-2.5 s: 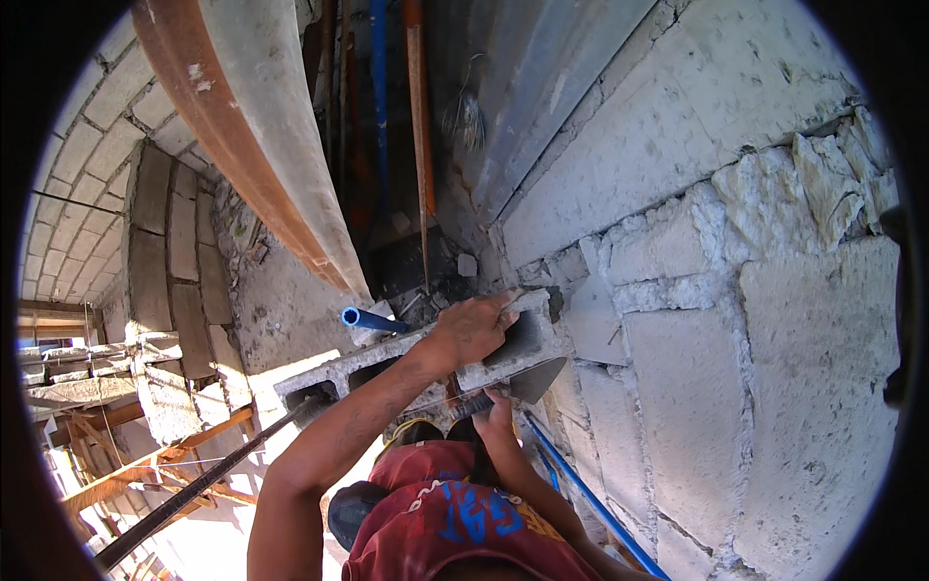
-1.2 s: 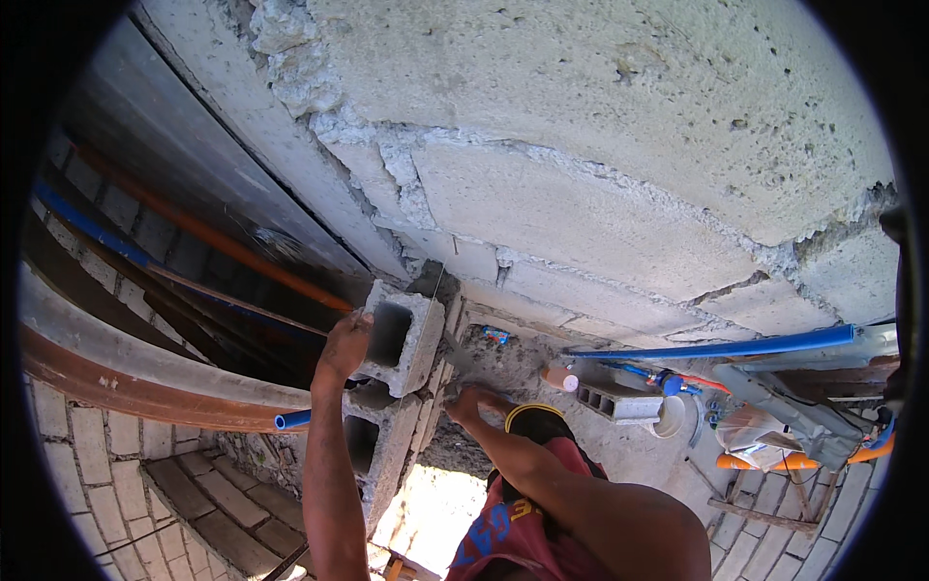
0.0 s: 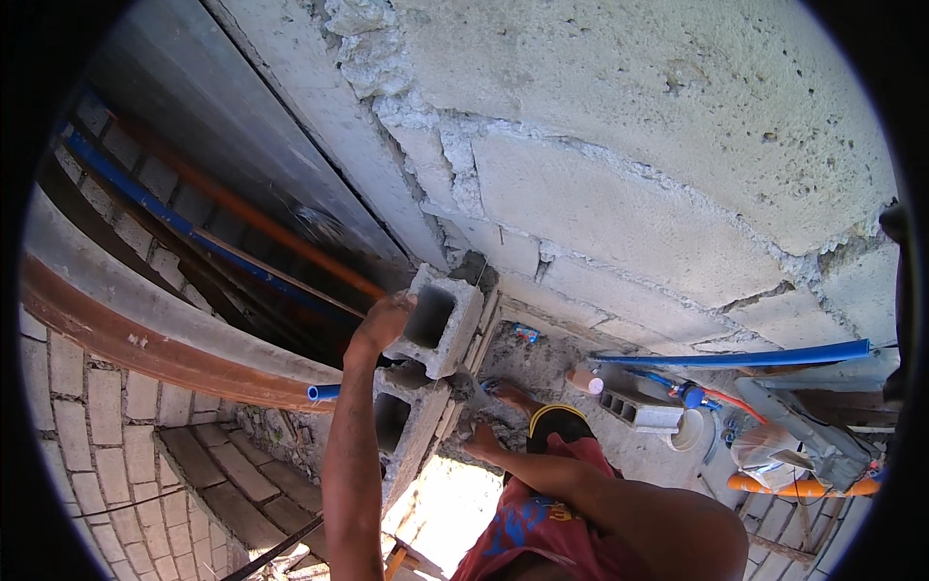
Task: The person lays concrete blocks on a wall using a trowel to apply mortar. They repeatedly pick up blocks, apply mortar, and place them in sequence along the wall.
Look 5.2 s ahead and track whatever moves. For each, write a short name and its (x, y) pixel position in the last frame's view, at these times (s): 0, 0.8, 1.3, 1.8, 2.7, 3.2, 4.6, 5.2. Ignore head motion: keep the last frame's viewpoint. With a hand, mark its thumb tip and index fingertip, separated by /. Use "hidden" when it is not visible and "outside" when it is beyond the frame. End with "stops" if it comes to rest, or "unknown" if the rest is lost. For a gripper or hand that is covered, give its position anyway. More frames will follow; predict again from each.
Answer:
steel masonry trowel: (464, 398) (557, 267) (511, 207) (495, 194) (338, 332) (501, 470) (494, 513) (494, 513)
broken concrete block piece: hidden hidden hidden hidden hidden hidden (464, 509) (548, 475)
left hand: (413, 297)/(409, 296) (375, 369)/(361, 346) (395, 400)/(377, 382) (408, 345)/(397, 345) (449, 506)/(453, 506) (511, 572)/(511, 568) (489, 524)/(496, 517) (557, 485)/(554, 488)
right hand: (456, 445)/(463, 432) (528, 370)/(522, 340) (501, 311)/(497, 296) (435, 269)/(419, 245) (431, 512)/(413, 484) (519, 483)/(508, 469) (469, 507)/(457, 497) (575, 459)/(581, 455)

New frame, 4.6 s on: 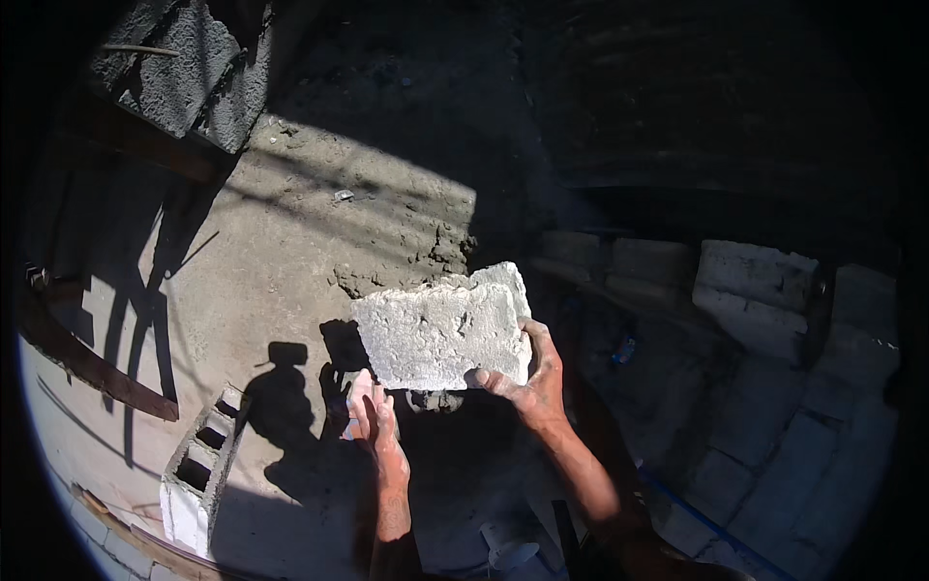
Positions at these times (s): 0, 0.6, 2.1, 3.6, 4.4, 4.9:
broken concrete block piece: (440, 334) (500, 447) hidden hidden hidden (481, 457)
left hand: (411, 403)/(400, 394) (489, 471)/(475, 466) (332, 576)/(313, 564) unknown
right hand: (491, 364)/(513, 328) (518, 471)/(508, 469) (639, 454)/(629, 459) (463, 576)/(458, 551) (164, 368)/(191, 299) outside

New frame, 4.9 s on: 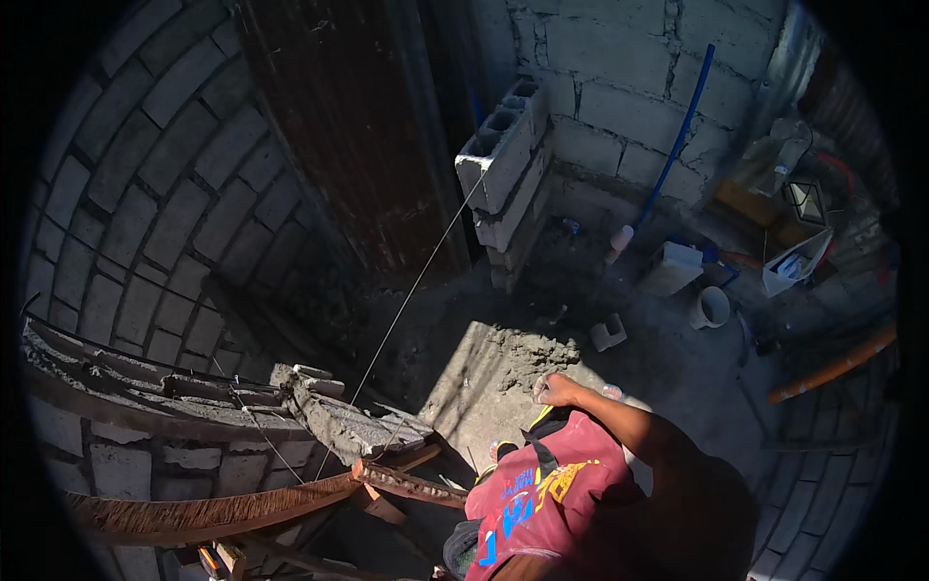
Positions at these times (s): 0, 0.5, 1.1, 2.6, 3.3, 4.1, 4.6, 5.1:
broken concrete block piece: (608, 333) (608, 333) (608, 333) (509, 358) (366, 334) (364, 330) (422, 353) (378, 350)
claw hammer: (347, 564) (593, 294) (689, 279) (648, 334) (464, 318) (465, 308) (527, 342) (492, 338)
left hand: (309, 537)/(305, 541) (584, 429)/(565, 431) (622, 333)/(620, 345) (509, 360)/(506, 374) (372, 336)/(374, 342) (373, 333)/(372, 336) (432, 358)/(427, 361) (393, 355)/(394, 358)
right hand: (536, 401)/(537, 396) (578, 368)/(560, 369) (699, 301)/(701, 304) (633, 333)/(636, 340) (468, 321)/(468, 324) (472, 321)/(471, 325) (526, 351)/(523, 355) (483, 336)/(482, 338)

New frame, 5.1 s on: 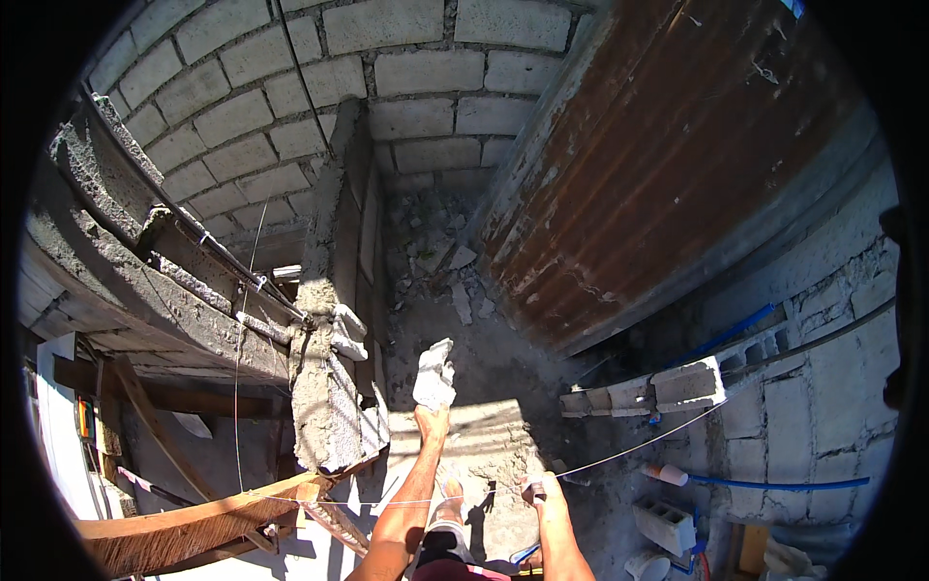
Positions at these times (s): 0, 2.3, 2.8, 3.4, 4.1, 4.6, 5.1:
broken concrete block piece: (434, 376) (581, 544) (742, 516) (851, 375) (788, 306) (769, 324) (769, 327)
claw hammer: (534, 487) (665, 539) (769, 543) hidden hidden hidden hidden
left hand: (442, 402)/(440, 404) (574, 553)/(569, 547) (746, 529)/(758, 516) (860, 387)/(867, 364) (781, 401)/(778, 389) (781, 323)/(777, 312) (776, 325)/(771, 318)
right hand: (528, 472)/(525, 471) (670, 563)/(675, 559) (740, 539)/(765, 505) (847, 406)/(850, 396) (807, 309)/(810, 305) (784, 329)/(788, 327) (783, 342)/(786, 335)

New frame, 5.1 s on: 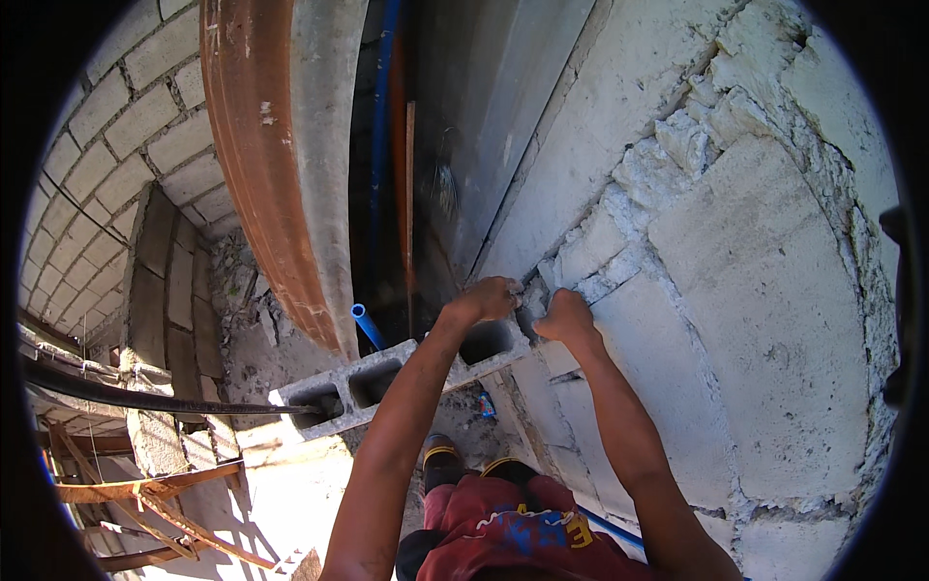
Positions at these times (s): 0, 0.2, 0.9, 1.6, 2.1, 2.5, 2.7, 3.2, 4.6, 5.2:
broken concrete block piece: (533, 302) (530, 309) (521, 310) (520, 303) (524, 311) (524, 309) (525, 318) (536, 328) (528, 337) (526, 333)
right hand: (539, 326)/(554, 313) (542, 319)/(547, 306) (530, 327)/(530, 316) (531, 323)/(531, 316) (535, 329)/(533, 318) (536, 329)/(534, 319) (540, 332)/(536, 323) (565, 384)/(566, 367) (523, 363)/(535, 355) (534, 423)/(539, 417)

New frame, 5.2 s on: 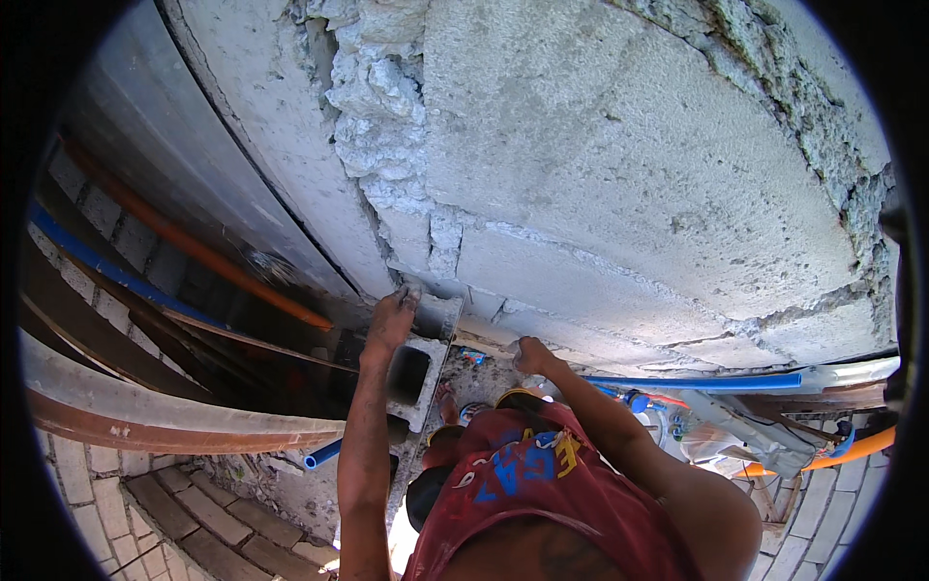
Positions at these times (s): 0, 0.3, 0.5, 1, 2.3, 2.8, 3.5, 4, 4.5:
broken concrete block piece: (436, 315) (432, 315) (430, 316) (437, 310) (440, 297) (440, 299) (439, 300) (438, 297) (432, 304)
left hand: (415, 292)/(408, 290) (413, 292)/(409, 295) (410, 293)/(406, 299) (416, 288)/(406, 302) (424, 285)/(418, 300) (425, 288)/(416, 299) (421, 287)/(412, 296) (424, 293)/(416, 289) (464, 323)/(458, 314)
right hand: (514, 358)/(513, 348) (483, 357)/(488, 348) (486, 350)/(492, 339) (508, 356)/(503, 345) (482, 327)/(474, 306) (480, 325)/(470, 310) (510, 348)/(503, 342) (496, 330)/(490, 323) (486, 302)/(480, 296)

